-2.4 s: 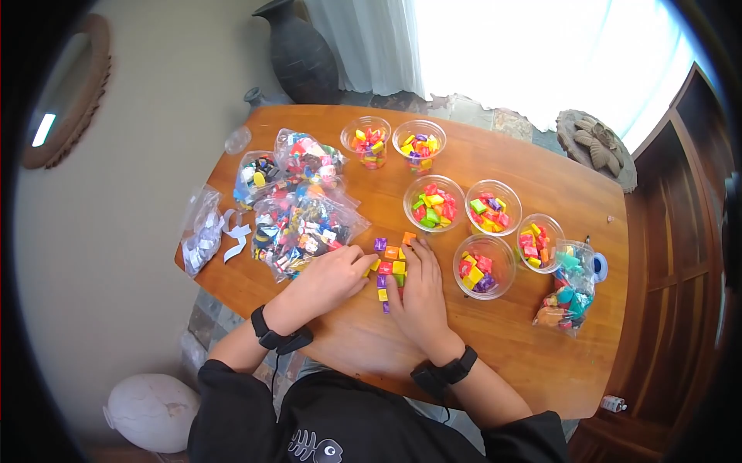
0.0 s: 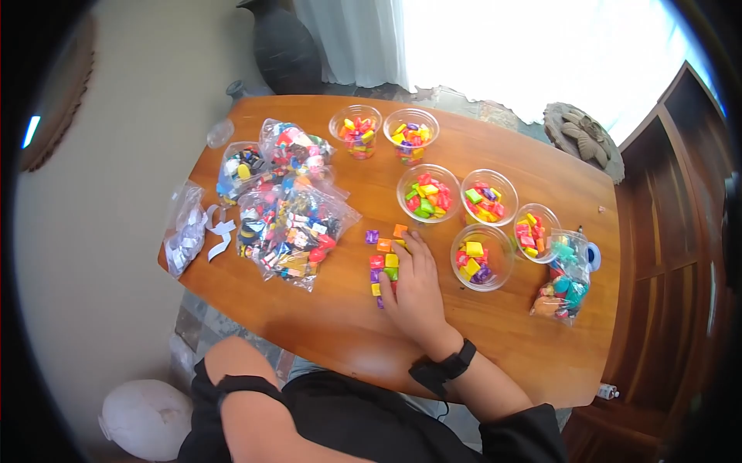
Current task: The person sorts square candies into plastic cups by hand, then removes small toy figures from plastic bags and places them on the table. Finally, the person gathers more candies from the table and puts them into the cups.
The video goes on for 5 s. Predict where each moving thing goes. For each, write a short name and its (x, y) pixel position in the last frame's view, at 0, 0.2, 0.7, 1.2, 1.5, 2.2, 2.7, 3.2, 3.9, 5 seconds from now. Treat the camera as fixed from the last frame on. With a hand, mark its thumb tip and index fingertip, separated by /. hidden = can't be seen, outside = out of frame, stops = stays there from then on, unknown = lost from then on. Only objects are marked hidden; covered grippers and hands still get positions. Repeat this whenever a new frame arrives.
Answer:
orange square candy: (384, 245) (384, 245) (384, 245) (384, 245) (384, 245) (384, 245) (384, 245) (385, 244) (462, 238) hidden
left hand: outside outside outside (333, 368)/(322, 385) (355, 284)/(335, 296) (371, 243)/(373, 226) (469, 260)/(485, 232) (383, 254)/(384, 238) (452, 249)/(461, 226) (383, 266)/(384, 252)

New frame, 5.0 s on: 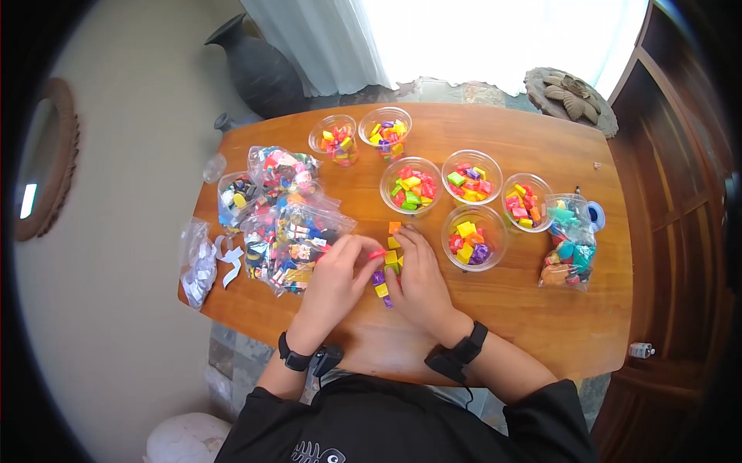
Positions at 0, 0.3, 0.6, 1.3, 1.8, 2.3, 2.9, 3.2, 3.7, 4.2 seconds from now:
red square candy: (377, 253) (448, 238) hidden hidden hidden hidden hidden hidden hidden hidden
purple square candy: (378, 278) (377, 279) (375, 281) (373, 284) (380, 292) (377, 292) (476, 247) hidden hidden hidden
purple square candy: (387, 302) (387, 302) (387, 302) (387, 302) (387, 302) (387, 302) (387, 302) (395, 306) (378, 301) (467, 243)
left hand: (379, 263)/(377, 250) (436, 249)/(439, 227) (385, 257)/(389, 242) (379, 293)/(372, 278) (383, 303)/(382, 281) (378, 304)/(378, 286) (437, 252)/(441, 229) (389, 310)/(380, 294) (379, 307)/(374, 292) (443, 252)/(451, 226)

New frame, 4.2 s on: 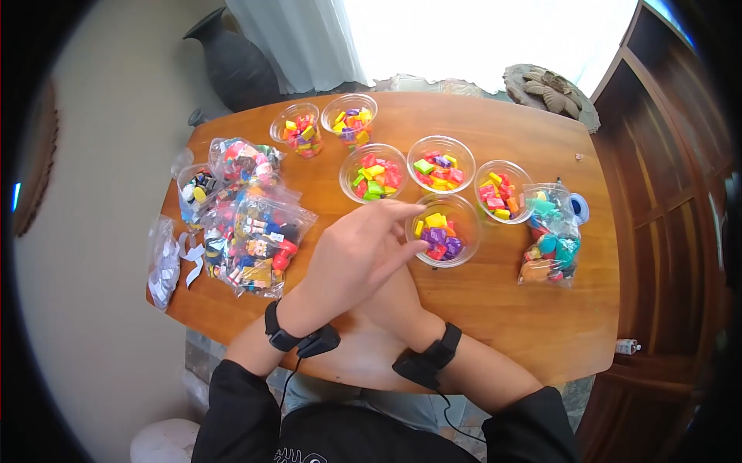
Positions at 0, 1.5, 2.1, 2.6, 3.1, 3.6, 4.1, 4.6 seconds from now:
green square candy: hidden (347, 250) (456, 228) stops
left hand: (407, 246)/(415, 216) (344, 261)/(343, 247) (353, 221)/(358, 205) (333, 214)/(346, 205) (350, 239)/(354, 220) (349, 242)/(348, 228) (339, 225)/(345, 210) (344, 233)/(343, 218)
right hand: (350, 265)/(356, 228) (367, 266)/(361, 227) (355, 265)/(356, 231) (353, 265)/(355, 246) (360, 254)/(366, 243) stops

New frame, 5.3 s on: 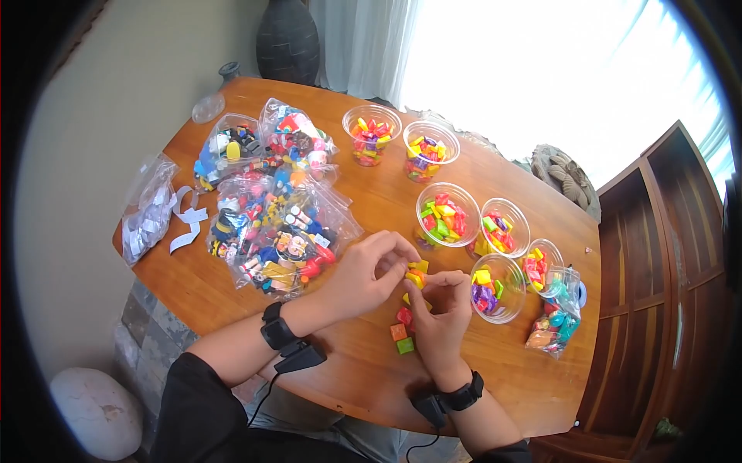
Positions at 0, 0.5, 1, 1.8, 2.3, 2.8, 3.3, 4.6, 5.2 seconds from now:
yellow square candy: (414, 279) (413, 283) (414, 280) (407, 283) (411, 282) (409, 280) (409, 311) hidden hidden
yellow square candy: (413, 265) (404, 263) (420, 272) (414, 277) (416, 273) (419, 276) (421, 308) hidden hidden
yellow square candy: (422, 265) (422, 265) (422, 265) (402, 269) (421, 264) (420, 271) (420, 283) (412, 289) (435, 288)
left hand: (405, 263)/(414, 253) (395, 268)/(408, 253) (409, 277)/(417, 253) (392, 274)/(407, 257) (413, 261)/(416, 257) (411, 260)/(412, 258) (414, 290)/(424, 275) (414, 298)/(412, 283) (423, 288)/(425, 269)
right hand: (406, 284)/(424, 276) (403, 286)/(419, 273) (406, 286)/(426, 270) (399, 288)/(416, 267) (403, 286)/(430, 265) (399, 287)/(419, 259) (405, 309)/(429, 288) (508, 287)/(508, 272) (441, 293)/(447, 284)

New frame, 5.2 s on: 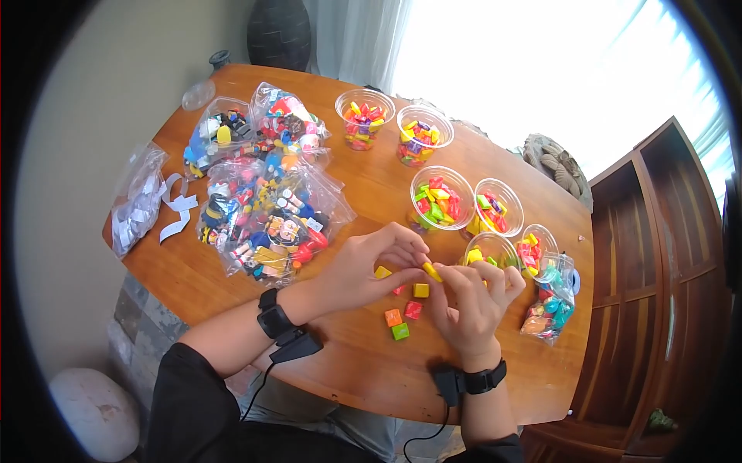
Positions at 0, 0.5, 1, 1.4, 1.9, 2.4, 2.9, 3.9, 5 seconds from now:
yellow square candy: (431, 271) (470, 277) hidden hidden hidden hidden hidden hidden hidden
yellow square candy: (421, 291) (421, 291) (421, 291) (421, 291) (421, 291) (418, 285) (418, 281) (418, 273) (417, 270)
red square candy: (398, 291) (398, 291) (404, 281) (381, 275) (424, 283) (419, 279) (418, 275) (415, 265) (411, 262)
left hand: (419, 271)/(420, 252) (407, 273)/(403, 265) (405, 299)/(407, 278) (380, 287)/(386, 267) (424, 299)/(434, 279) (410, 293)/(421, 277) (394, 280)/(406, 265) (405, 277)/(412, 255) (399, 265)/(412, 245)
right hand: (436, 276)/(443, 266) (469, 288)/(479, 282) (447, 293)/(449, 285) (451, 291)/(451, 286) (454, 292)/(455, 286) (442, 297)/(444, 291) (407, 293)/(414, 262) (410, 279)/(422, 267) (409, 278)/(416, 261)

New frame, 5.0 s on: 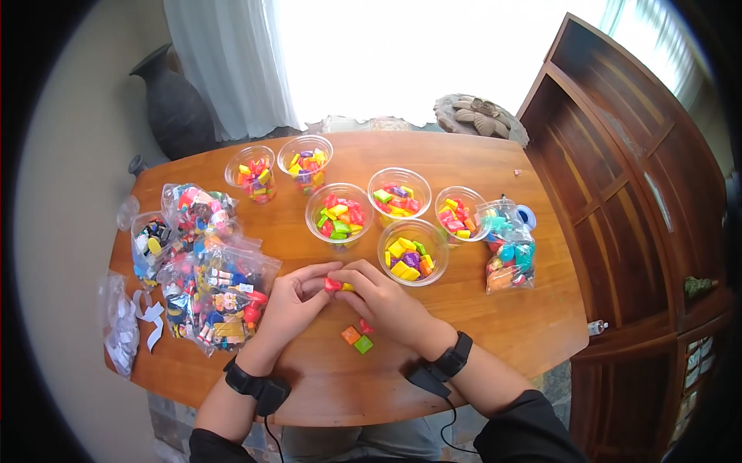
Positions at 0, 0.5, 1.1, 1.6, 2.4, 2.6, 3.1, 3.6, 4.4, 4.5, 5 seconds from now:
yellow square candy: (347, 286) (386, 315) (386, 315) hidden hidden hidden (397, 290) hidden hidden hidden hidden
red square candy: (333, 284) (410, 273) hidden hidden hidden hidden hidden hidden hidden hidden hidden
red square candy: (365, 326) (365, 326) (366, 322) (356, 310) (340, 290) (333, 280) (386, 276) (417, 260) stops
orange square candy: (350, 335) (350, 335) (350, 335) (350, 335) (350, 335) (350, 335) (350, 335) (329, 329) hidden hidden hidden
green square candy: (363, 344) (363, 344) (363, 344) (363, 344) (363, 344) (363, 344) (363, 344) (343, 323) (335, 319) (332, 309) (343, 295)
left hand: (331, 288)/(338, 265) (361, 321)/(362, 294) (369, 334)/(367, 309) (373, 325)/(378, 303) (347, 301)/(349, 280) (338, 289)/(344, 274) (353, 322)/(355, 288) (347, 333)/(354, 311) (336, 332)/(341, 309) (335, 326)/(337, 300) (340, 309)/(344, 296)
right hand: (339, 297)/(337, 281) (394, 277)/(396, 257) (395, 284)/(388, 283) (360, 329)/(349, 326) (355, 307)/(340, 297) (346, 304)/(331, 287) (382, 286)/(387, 276) (414, 262)/(424, 248) (344, 332)/(335, 324) (339, 323)/(334, 308) (336, 308)/(343, 291)

